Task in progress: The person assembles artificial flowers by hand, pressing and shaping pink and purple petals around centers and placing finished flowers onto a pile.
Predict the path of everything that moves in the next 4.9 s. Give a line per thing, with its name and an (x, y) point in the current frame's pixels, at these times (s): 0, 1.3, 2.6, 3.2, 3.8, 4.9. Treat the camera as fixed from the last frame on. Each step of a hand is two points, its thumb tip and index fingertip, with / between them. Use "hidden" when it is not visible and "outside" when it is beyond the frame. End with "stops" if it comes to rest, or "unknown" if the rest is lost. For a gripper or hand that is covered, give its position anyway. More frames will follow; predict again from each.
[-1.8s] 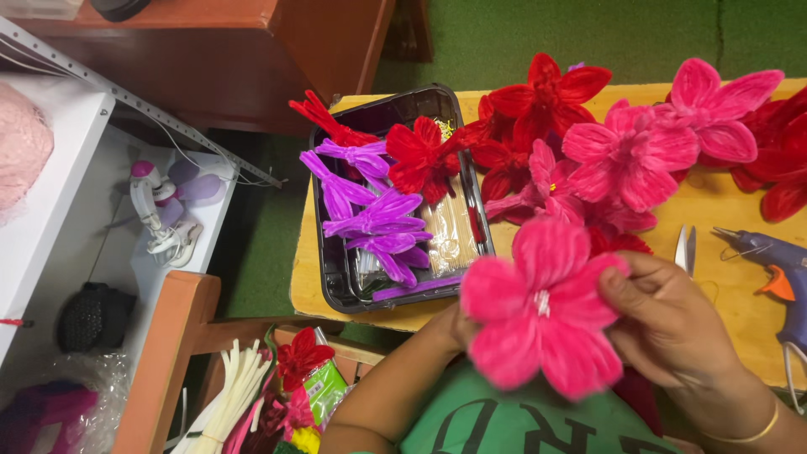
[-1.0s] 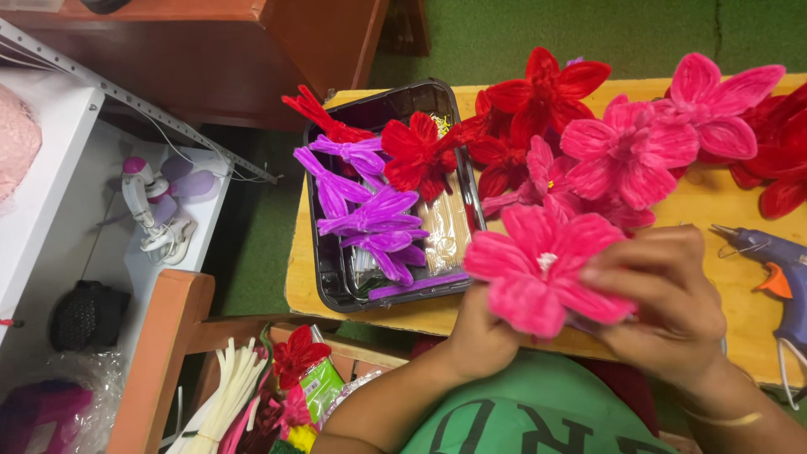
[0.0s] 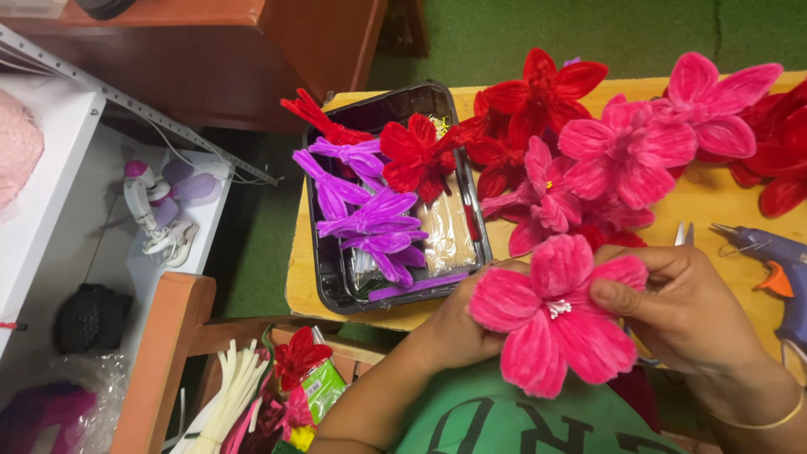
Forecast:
pink five-petal pipe-cleaner flower with white stamens: (557, 309) (544, 262) (547, 255) (546, 257) (538, 250) (555, 258)
left hand: (541, 336)/(536, 301) (523, 290)/(519, 239) (549, 306)/(548, 304) (543, 309)/(539, 309) (544, 305)/(545, 295) (541, 317)/(539, 312)
right hand: (595, 290)/(589, 289) (607, 277)/(600, 269) (562, 297)/(563, 294) (559, 301)/(551, 303) (557, 302)/(567, 263) (559, 300)/(576, 310)

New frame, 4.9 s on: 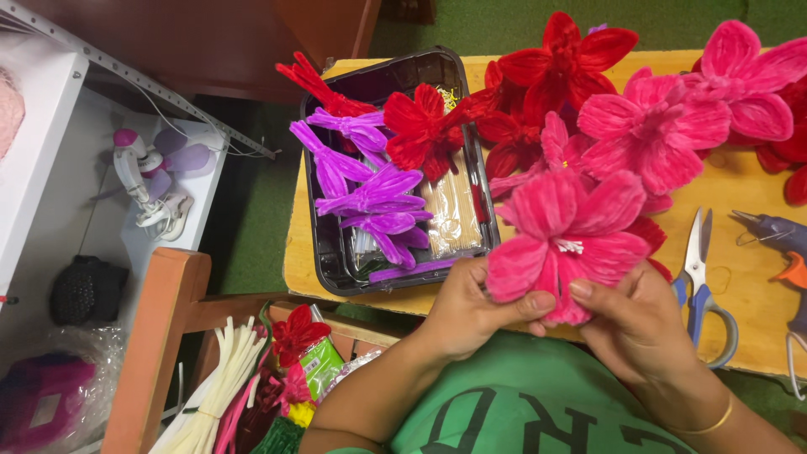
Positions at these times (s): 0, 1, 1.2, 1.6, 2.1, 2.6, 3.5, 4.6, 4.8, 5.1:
pink five-petal pipe-cleaner flower with white stamens: (567, 246) (585, 255) (589, 252) (580, 252) (547, 242) (547, 246) (554, 244) (560, 252) (563, 247) (565, 246)
left hand: (551, 309)/(548, 302) (560, 305)/(562, 287) (553, 313)/(554, 290) (551, 318)/(555, 291) (527, 285)/(526, 278) (541, 295)/(544, 287) (542, 307)/(534, 284) (539, 311)/(533, 279) (534, 303)/(518, 267) (535, 307)/(521, 266)
right hand: (569, 290)/(588, 301) (569, 286)/(567, 272) (577, 282)/(574, 249) (562, 288)/(561, 275) (608, 268)/(599, 215) (556, 299)/(550, 281) (561, 295)/(576, 273) (554, 289)/(570, 288) (560, 290)/(570, 287) (563, 289)/(553, 261)

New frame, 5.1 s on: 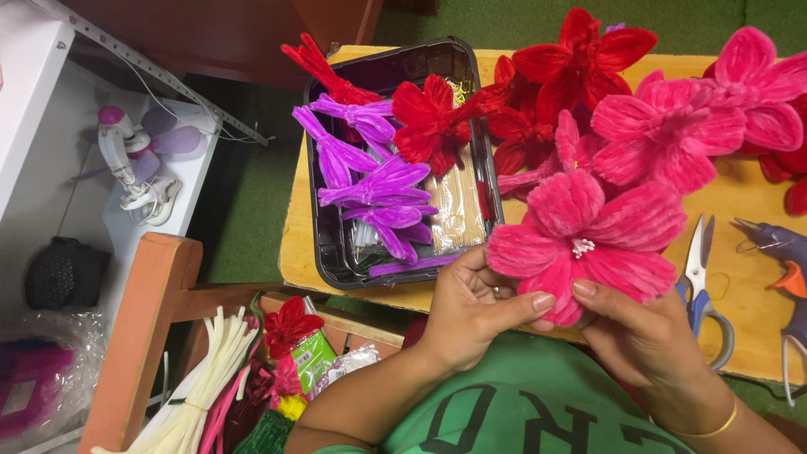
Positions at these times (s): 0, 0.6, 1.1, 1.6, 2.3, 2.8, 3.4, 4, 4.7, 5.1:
pink five-petal pipe-cleaner flower with white stamens: (583, 247) (583, 253) (580, 254) (588, 256) (581, 258) (539, 222) (544, 233) (555, 235) (565, 238) (572, 243)
left hand: (549, 308)/(536, 265) (548, 308)/(525, 255) (547, 308)/(528, 269) (550, 309)/(529, 269) (544, 320)/(527, 274) (535, 280)/(529, 264) (544, 295)/(531, 278) (552, 300)/(544, 284) (542, 295)/(535, 269) (540, 297)/(535, 266)
right hand: (577, 291)/(568, 262) (572, 292)/(579, 274) (568, 293)/(569, 269) (568, 293)/(575, 268) (571, 295)/(569, 267) (712, 270)/(605, 228) (563, 288)/(583, 252) (568, 287)/(578, 263) (563, 287)/(569, 280) (566, 287)/(566, 260)

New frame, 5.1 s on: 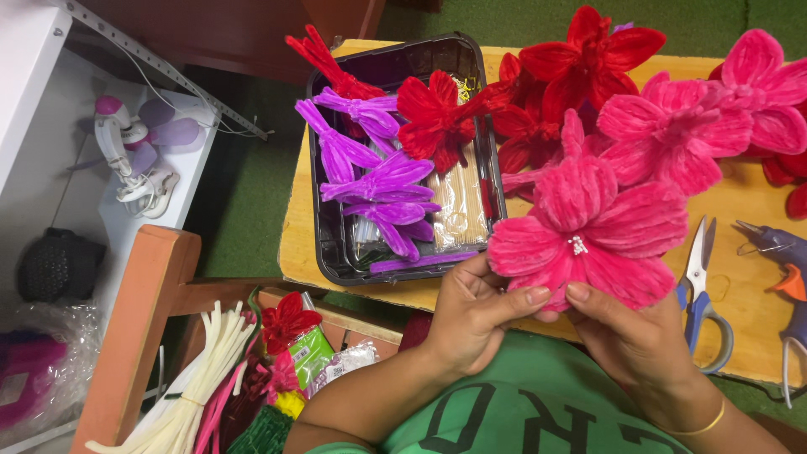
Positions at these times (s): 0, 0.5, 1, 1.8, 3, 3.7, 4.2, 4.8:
pink five-petal pipe-cleaner flower with white stamens: (577, 243) (579, 248) (567, 255) (562, 244) (569, 251) (580, 259) (574, 259) (571, 266)
left hand: (545, 297)/(540, 266) (544, 304)/(520, 258) (544, 310)/(529, 259) (540, 299)/(516, 261) (541, 304)/(520, 261) (547, 319)/(512, 268) (540, 318)/(521, 266) (542, 325)/(535, 263)
right hand: (571, 288)/(571, 261) (569, 290)/(573, 257) (563, 296)/(560, 262) (575, 298)/(569, 253) (563, 298)/(563, 262) (566, 296)/(580, 237) (564, 297)/(564, 243) (567, 305)/(564, 276)

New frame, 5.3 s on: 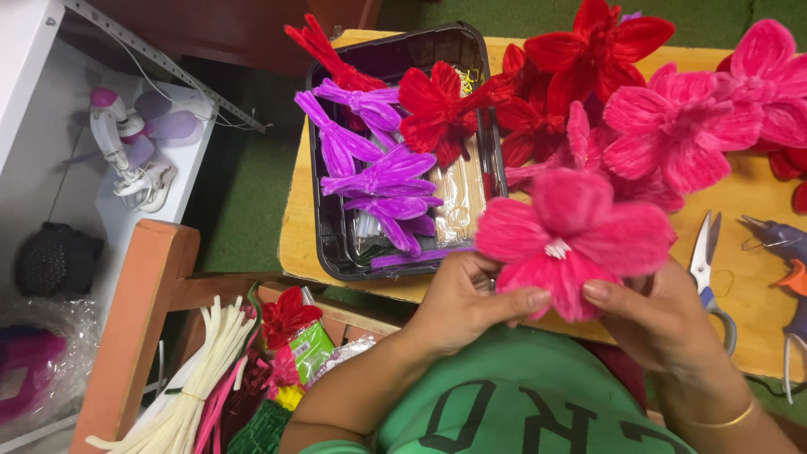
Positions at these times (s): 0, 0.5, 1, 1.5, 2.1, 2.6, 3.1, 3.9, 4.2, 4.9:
left hand: (548, 301)/(538, 296) (550, 300)/(538, 298) (560, 308)/(549, 277) (548, 303)/(544, 275) (544, 300)/(530, 262) (535, 298)/(515, 239) (544, 303)/(522, 248) (539, 301)/(513, 248) (546, 309)/(527, 255) (549, 312)/(550, 301)
right hand: (586, 290)/(577, 247) (559, 294)/(559, 265) (567, 290)/(566, 285) (571, 289)/(562, 288) (559, 283)/(569, 248) (560, 290)/(549, 268) (559, 287)/(565, 238) (562, 284)/(553, 252) (556, 285)/(556, 249) (559, 295)/(555, 279)

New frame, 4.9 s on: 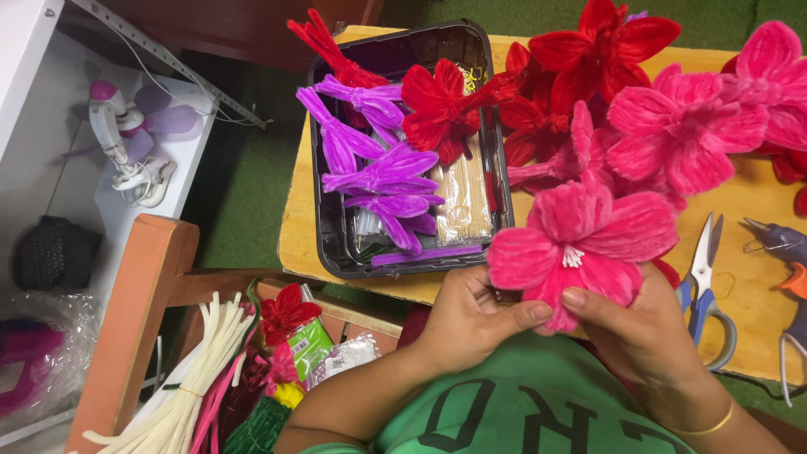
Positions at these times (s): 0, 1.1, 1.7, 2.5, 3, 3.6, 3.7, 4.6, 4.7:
pink five-petal pipe-cleaner flower with white stamens: (574, 255) (566, 243) (577, 248) (578, 235) (572, 234) (575, 229) (572, 231) (566, 234) (565, 233)
left hand: (551, 313)/(551, 302) (544, 306)/(540, 291) (551, 308)/(546, 296) (548, 291)/(546, 275) (556, 289)/(556, 297) (551, 284)/(563, 286) (550, 285)/(563, 289) (546, 287)/(552, 287) (546, 286)/(549, 289)
right hand: (561, 296)/(557, 280) (554, 301)/(547, 277) (559, 299)/(546, 287) (564, 283)/(567, 280) (559, 283)/(564, 291) (563, 277)/(568, 291) (559, 279)/(570, 288) (561, 283)/(593, 242) (558, 280)/(591, 239)

